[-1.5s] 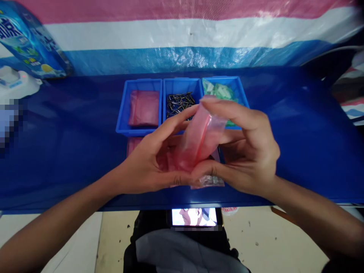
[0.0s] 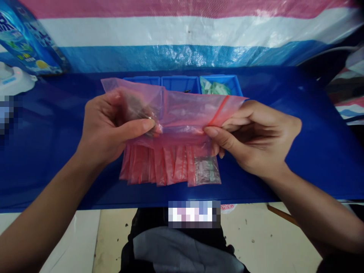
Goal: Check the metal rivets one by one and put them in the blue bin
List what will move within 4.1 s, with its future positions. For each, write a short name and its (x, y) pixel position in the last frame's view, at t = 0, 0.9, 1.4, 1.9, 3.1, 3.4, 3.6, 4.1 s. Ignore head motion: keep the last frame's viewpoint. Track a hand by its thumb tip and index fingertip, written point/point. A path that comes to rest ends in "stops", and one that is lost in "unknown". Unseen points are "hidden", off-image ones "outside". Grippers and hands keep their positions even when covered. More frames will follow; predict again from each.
pink zip bag of small parts: (173, 118) (172, 115) (182, 78) (163, 100) (145, 99) stops
right hand: (204, 135)/(211, 128) (223, 121)/(223, 114) (224, 123)/(236, 104) (213, 140)/(199, 131) (204, 139)/(197, 137) (185, 174)/(175, 148) (186, 172)/(172, 147) (192, 155)/(180, 151)

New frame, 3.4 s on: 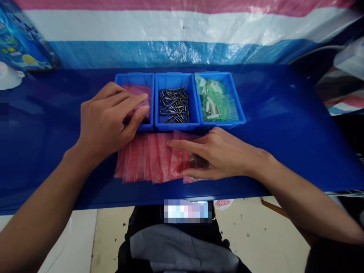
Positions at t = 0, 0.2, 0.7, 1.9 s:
left hand: (147, 112)/(147, 99) (148, 115)/(150, 100) (158, 130)/(164, 111) (161, 130)/(166, 115)
right hand: (180, 171)/(170, 145) (181, 169)/(167, 144) (187, 151)/(175, 148) (180, 168)/(170, 149)

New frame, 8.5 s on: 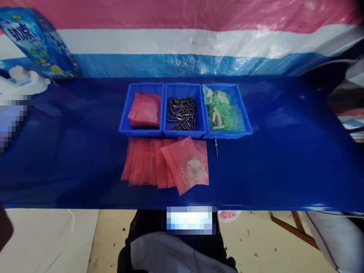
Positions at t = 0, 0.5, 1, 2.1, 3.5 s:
silver metal rivet: (216, 147) (216, 147) (217, 148) (188, 108) hidden

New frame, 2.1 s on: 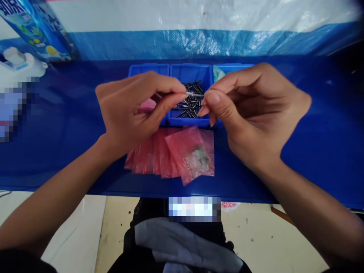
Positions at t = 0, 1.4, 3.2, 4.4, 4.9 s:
pink zip bag of small parts: (189, 155) (185, 157) (182, 78) hidden (218, 77)
left hand: (185, 97)/(183, 98) (173, 124)/(179, 113) (171, 91)/(185, 71) unknown
right hand: (206, 98)/(211, 101) (185, 156)/(170, 146) (213, 114)/(258, 12) unknown

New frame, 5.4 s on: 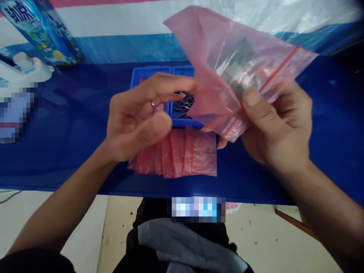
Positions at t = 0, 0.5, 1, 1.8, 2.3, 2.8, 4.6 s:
pink zip bag of small parts: (236, 72) (185, 74) (204, 91) (195, 118) (203, 124) (209, 115) (136, 71)
left hand: (173, 121)/(192, 83) (176, 104)/(184, 67) (189, 119)/(193, 101) (184, 108)/(178, 92) (178, 103)/(177, 98) (188, 114)/(180, 62) (121, 69)/(117, 52)
right hand: (241, 96)/(238, 83) (225, 114)/(222, 92) (230, 109)/(234, 98) (212, 150)/(224, 93) (235, 107)/(241, 97) unknown

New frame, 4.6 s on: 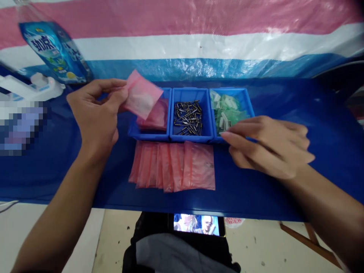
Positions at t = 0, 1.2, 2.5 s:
pink zip bag of small parts: (141, 94) (153, 109) hidden
pink zip bag with printed symbol: (199, 166) (199, 166) (201, 114)
left hand: (128, 93)/(126, 81) (151, 129)/(159, 116) (177, 142)/(173, 97)

